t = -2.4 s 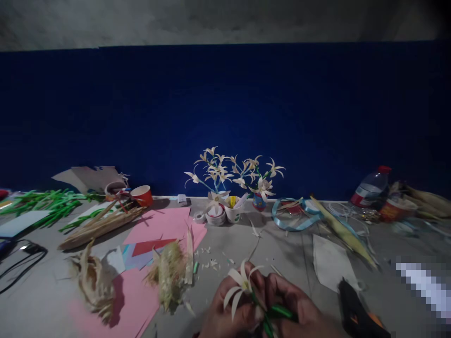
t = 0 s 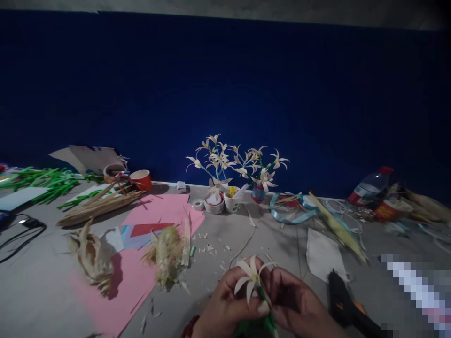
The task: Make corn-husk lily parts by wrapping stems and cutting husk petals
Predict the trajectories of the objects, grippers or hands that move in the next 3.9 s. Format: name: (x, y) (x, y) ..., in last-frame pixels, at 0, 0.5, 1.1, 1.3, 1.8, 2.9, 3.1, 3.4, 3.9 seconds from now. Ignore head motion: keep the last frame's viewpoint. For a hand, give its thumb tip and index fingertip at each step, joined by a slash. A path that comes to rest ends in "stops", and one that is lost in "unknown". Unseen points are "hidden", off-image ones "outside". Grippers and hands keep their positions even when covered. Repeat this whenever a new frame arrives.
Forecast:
corn-husk lily with stem: (258, 285) (257, 283) (258, 277) (258, 276) stops
green wrapping tape: (251, 326) (253, 323) (265, 310) (264, 311) (262, 308) (265, 303) (266, 304) (265, 306) (266, 301)
left hand: (269, 312)/(261, 294) (269, 306)/(263, 289) (268, 297)/(264, 280) (268, 294)/(263, 279) (266, 289)/(261, 278) (263, 285)/(263, 278) (266, 289)/(266, 288) (268, 287)/(261, 290) (268, 285)/(260, 283)
right hand: (278, 313)/(277, 303) (276, 308)/(275, 301) (273, 302)/(273, 303) (271, 301)/(273, 299) (273, 295)/(272, 296) (276, 294)/(285, 309) (273, 300)/(282, 311) (274, 299)/(282, 310) (274, 296)/(283, 311)

